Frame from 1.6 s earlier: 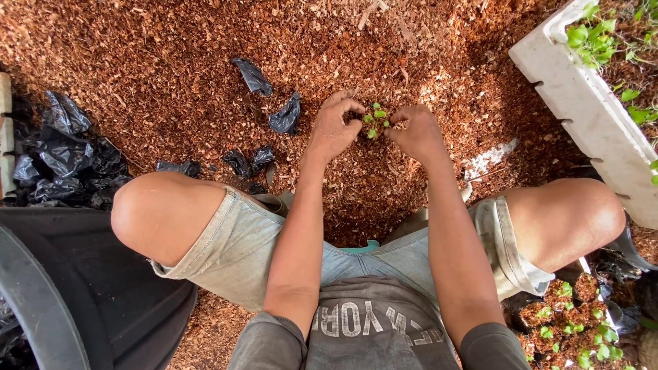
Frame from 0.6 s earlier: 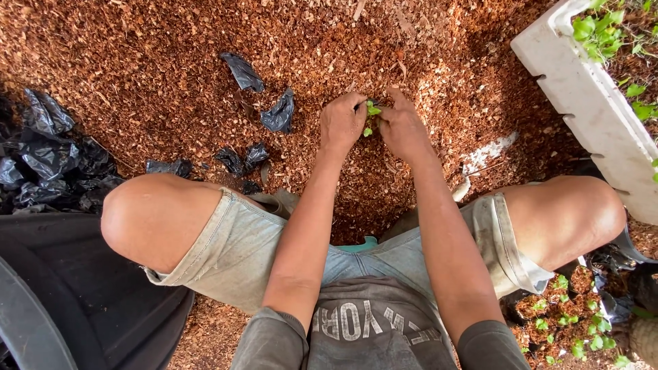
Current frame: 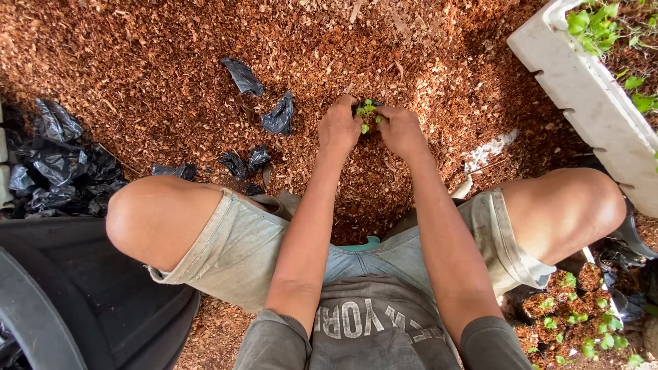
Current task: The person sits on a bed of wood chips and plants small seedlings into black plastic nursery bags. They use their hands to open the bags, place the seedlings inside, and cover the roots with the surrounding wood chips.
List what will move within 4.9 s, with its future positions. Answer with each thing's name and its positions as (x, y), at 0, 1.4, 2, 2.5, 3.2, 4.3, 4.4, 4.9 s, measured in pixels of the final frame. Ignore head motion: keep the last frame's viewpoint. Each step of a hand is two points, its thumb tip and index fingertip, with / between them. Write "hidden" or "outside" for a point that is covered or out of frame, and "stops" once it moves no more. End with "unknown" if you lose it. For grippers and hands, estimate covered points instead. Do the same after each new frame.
left hand: (355, 120)/(354, 106) (363, 129)/(359, 124) (373, 126)/(371, 116) (368, 122)/(367, 124) (367, 118)/(370, 113) (362, 116)/(367, 110) (352, 113)/(361, 99) (355, 123)/(361, 120)
right hand: (382, 127)/(373, 117) (395, 116)/(392, 108) (389, 129)/(391, 118) (386, 110)/(367, 95) (378, 150)/(386, 140) (379, 143)/(368, 139) (394, 127)/(384, 124) (388, 121)/(385, 110)

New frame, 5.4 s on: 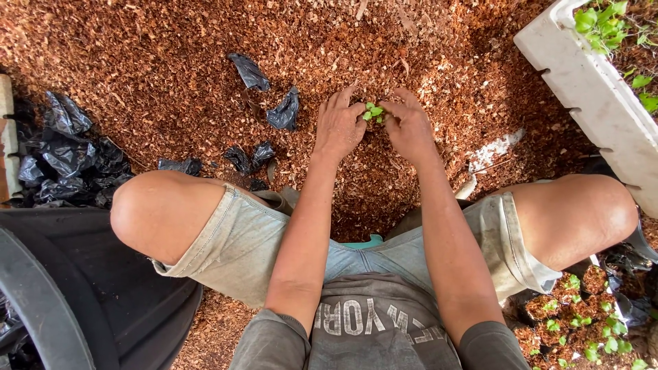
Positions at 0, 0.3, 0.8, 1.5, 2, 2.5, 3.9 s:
left hand: (359, 121)/(364, 116) (366, 126)/(365, 110) (361, 122)/(366, 111) (373, 115)/(373, 113) (371, 121)/(375, 118) (361, 114)/(358, 114) (364, 122)/(369, 109)
right hand: (390, 121)/(382, 109) (383, 125)/(384, 116) (392, 121)/(387, 115) (406, 130)/(405, 120) (389, 102)/(374, 90) (393, 127)/(390, 125) (393, 123)/(387, 110)

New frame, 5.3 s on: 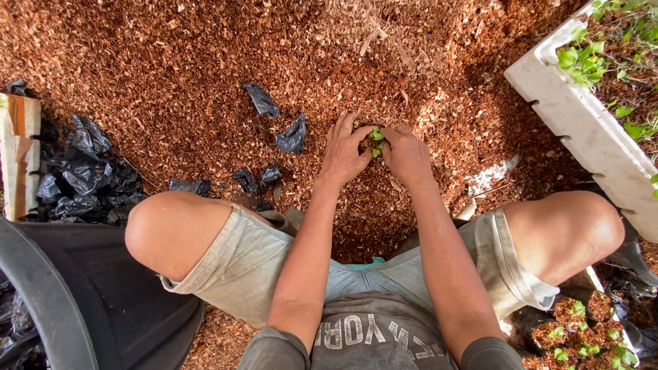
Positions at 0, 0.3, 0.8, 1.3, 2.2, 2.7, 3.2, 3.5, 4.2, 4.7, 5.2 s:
green seedling in black nursery bag: (375, 142) (375, 141) (375, 142) (376, 142) outside (513, 335) (493, 339) (493, 339) (493, 339) hidden hidden
crumpled black plastic nursery bag: (291, 137) (291, 137) (291, 137) (291, 137) (291, 137) (291, 137) (291, 137) (291, 137) (344, 115) (369, 114) (369, 121)
left hand: (368, 150)/(373, 129) (368, 147)/(369, 132) (367, 146)/(367, 143) (365, 138)/(366, 124) (374, 134)/(382, 127) (392, 147)/(401, 140) (389, 143)/(390, 137) (381, 130)/(386, 115) (337, 102)/(340, 103) (352, 107)/(334, 91) (362, 123)/(363, 116)
right hand: (388, 145)/(383, 134) (388, 147)/(383, 135) (386, 146)/(382, 139) (390, 148)/(392, 152) outside (527, 356)/(521, 354) (508, 360)/outside (508, 348)/(511, 358) (421, 135)/(416, 111) (381, 121)/(378, 125) (386, 128)/(385, 133)

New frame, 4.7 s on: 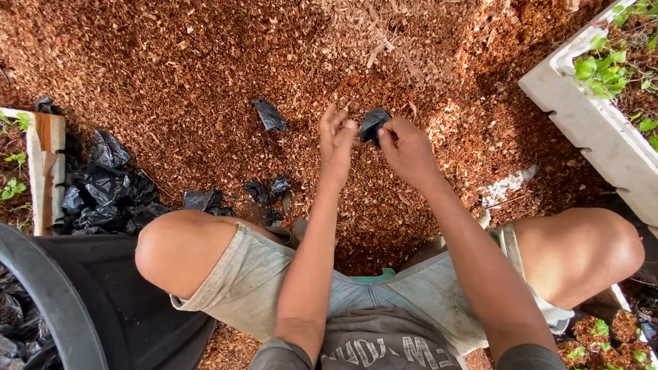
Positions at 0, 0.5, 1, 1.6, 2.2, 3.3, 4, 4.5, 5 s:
crumpled black plastic nursery bag: (374, 126) (375, 133) (378, 130) (385, 131) (317, 114) (379, 148) (394, 147) stops
left hand: (356, 121)/(339, 105) (368, 135)/(368, 129) (360, 133)/(360, 128) (384, 150)/(384, 136) (304, 122)/(306, 114) (381, 159)/(383, 136) (378, 169)/(384, 131) (381, 164)/(391, 138) (381, 168)/(392, 137)
right hand: (386, 135)/(383, 138) (391, 142)/(391, 146) (404, 130)/(399, 125) (396, 137)/(391, 129) (349, 171)/(342, 155) (383, 124)/(390, 101) (401, 155)/(406, 143) (411, 149)/(411, 145) (399, 138)/(403, 137)

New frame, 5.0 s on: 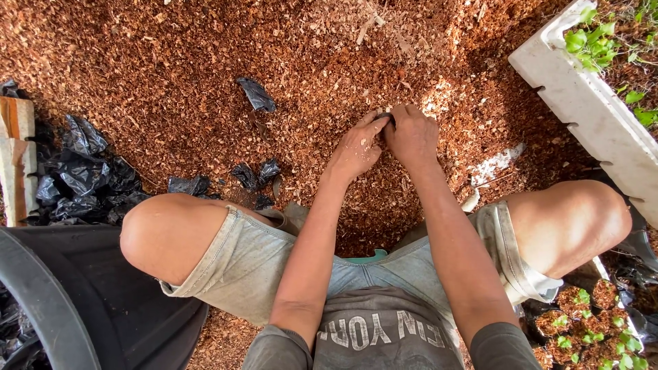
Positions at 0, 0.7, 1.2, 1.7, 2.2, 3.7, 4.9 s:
left hand: (375, 150)/(385, 118) (371, 149)/(382, 122) (376, 145)/(381, 116) (379, 152)/(380, 112) (375, 143)/(376, 115) (370, 143)/(376, 114) (368, 122)/(371, 116)
right hand: (392, 120)/(396, 119) (403, 133)/(392, 117) (396, 160)/(406, 139) (412, 138)/(411, 132) (401, 145)/(406, 149) (407, 143)/(385, 131) (393, 136)/(384, 122)

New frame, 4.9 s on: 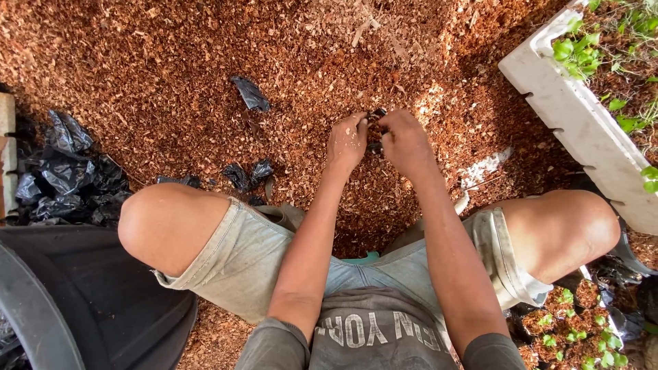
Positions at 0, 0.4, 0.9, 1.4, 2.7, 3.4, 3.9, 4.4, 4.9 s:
left hand: (365, 122)/(368, 116) (360, 125)/(363, 126) (366, 126)/(372, 121) (364, 125)/(368, 120) (361, 127)/(360, 128) (368, 128)/(367, 122) (367, 133)/(367, 121) (358, 132)/(360, 129) (362, 146)/(363, 128)
right hand: (390, 135)/(381, 122) (375, 151)/(368, 137) (369, 154)/(366, 137) (368, 151)/(364, 140) (365, 152)/(367, 146) (365, 155)/(364, 147) (372, 154)/(369, 143) (366, 155)/(366, 147) (384, 135)/(381, 131)

